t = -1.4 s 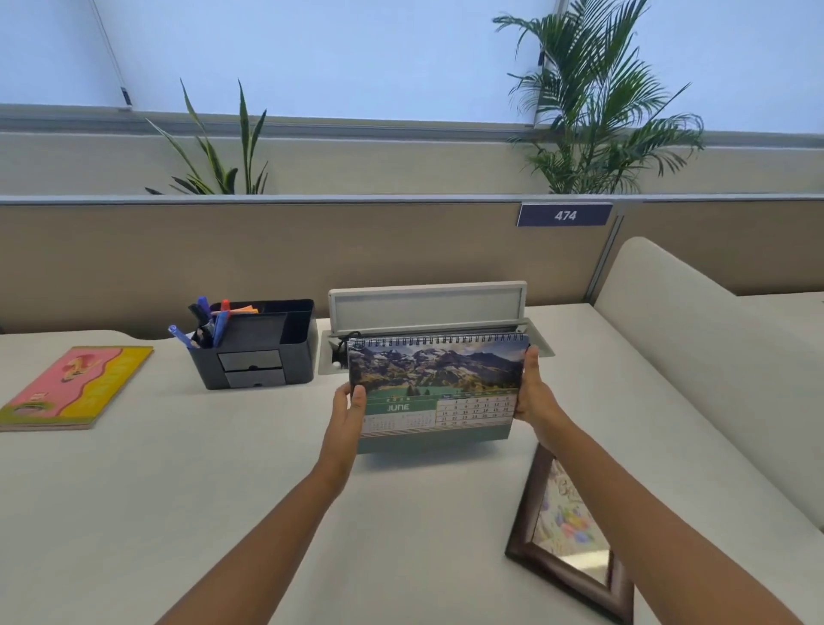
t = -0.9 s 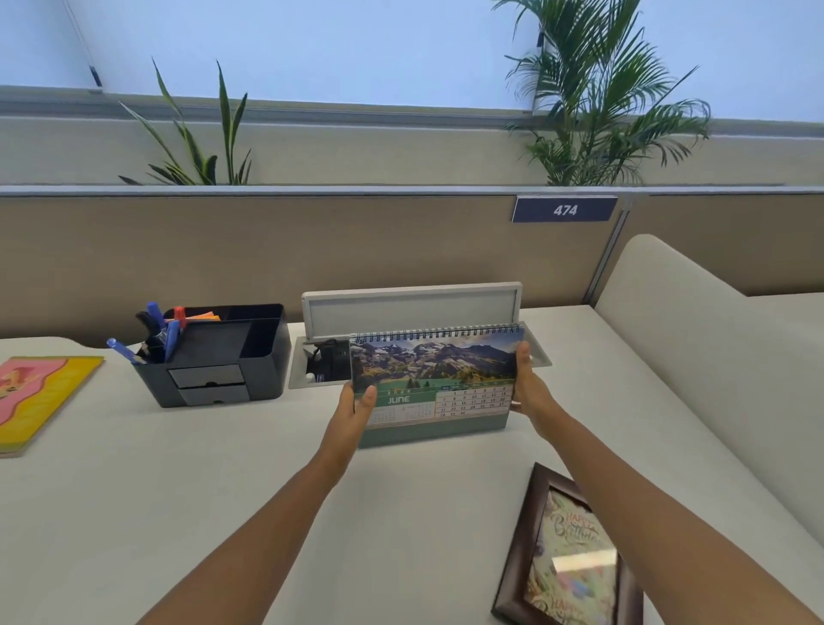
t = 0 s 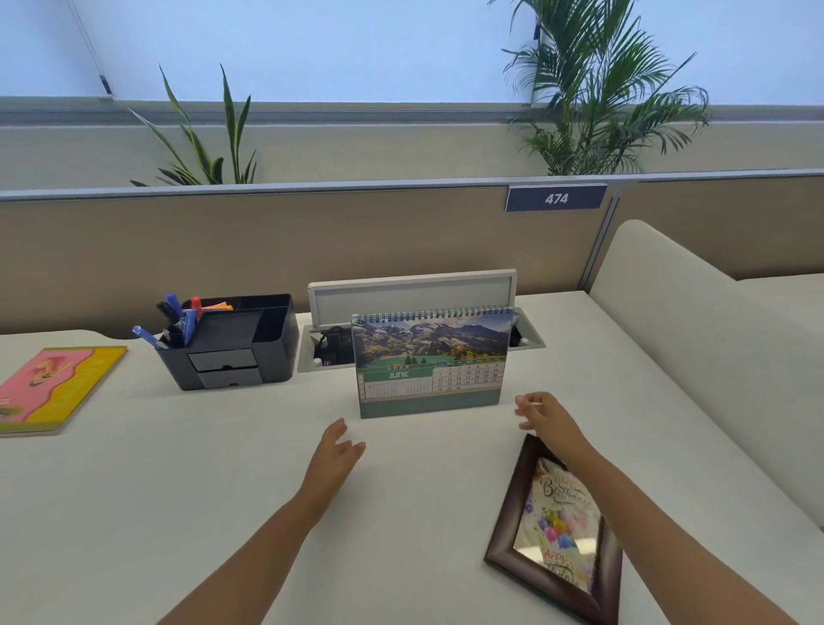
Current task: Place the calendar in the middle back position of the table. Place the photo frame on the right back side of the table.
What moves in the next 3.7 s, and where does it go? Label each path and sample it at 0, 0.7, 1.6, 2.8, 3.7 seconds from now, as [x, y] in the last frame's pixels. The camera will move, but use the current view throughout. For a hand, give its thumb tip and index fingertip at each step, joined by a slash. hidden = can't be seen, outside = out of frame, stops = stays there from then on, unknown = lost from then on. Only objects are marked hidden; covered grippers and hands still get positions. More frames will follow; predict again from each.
brown photo frame with birthday card: [558, 527] [535, 508] [542, 514] [594, 383] [608, 353]
left hand: [364, 441]/[346, 418] [495, 545]/[497, 576] [530, 506]/[530, 493] [471, 547]/[460, 525] [460, 515]/[457, 506]
right hand: [514, 396]/[517, 403] [575, 530]/[605, 565] [591, 514]/[571, 483] [629, 370]/[616, 382] [644, 324]/[615, 335]

